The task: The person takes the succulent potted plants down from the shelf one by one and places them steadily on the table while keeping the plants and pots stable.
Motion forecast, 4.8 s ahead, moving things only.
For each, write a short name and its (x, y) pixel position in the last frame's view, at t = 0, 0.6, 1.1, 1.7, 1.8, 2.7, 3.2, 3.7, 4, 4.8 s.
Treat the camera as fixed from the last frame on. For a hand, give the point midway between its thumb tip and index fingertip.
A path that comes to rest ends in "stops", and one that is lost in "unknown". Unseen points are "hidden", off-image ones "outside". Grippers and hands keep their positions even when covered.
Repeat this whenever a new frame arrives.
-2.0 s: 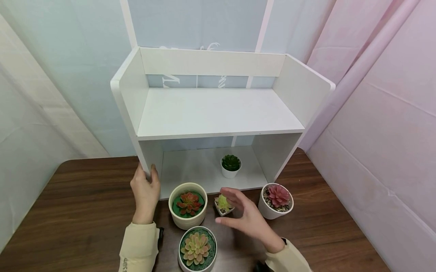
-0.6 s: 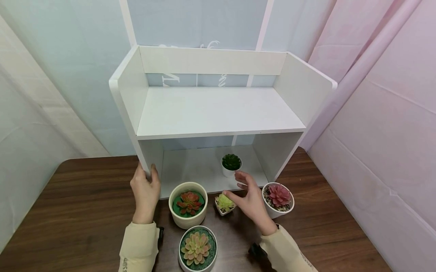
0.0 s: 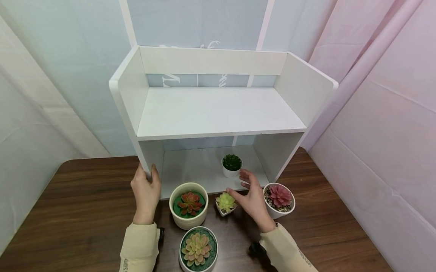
right hand: (238, 181) (239, 180) (239, 177) (241, 174) stops

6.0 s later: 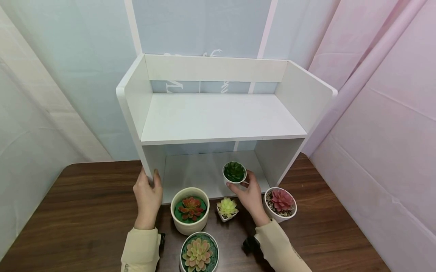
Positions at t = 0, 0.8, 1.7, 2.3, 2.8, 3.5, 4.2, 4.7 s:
green succulent in small round white pot: (234, 175) (237, 182) (239, 193) (241, 202) (241, 209) (240, 224) (236, 239) (234, 241)
right hand: (239, 178) (241, 188) (242, 200) (244, 209) (244, 216) (244, 231) (239, 246) (238, 247)

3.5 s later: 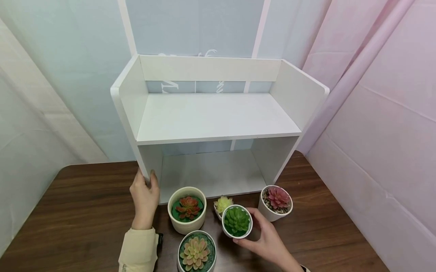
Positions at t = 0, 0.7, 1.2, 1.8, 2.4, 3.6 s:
green succulent in small round white pot: (237, 222) (233, 237) (231, 239) stops
right hand: (240, 229) (236, 243) (235, 245) (234, 245) (234, 245) (242, 241)

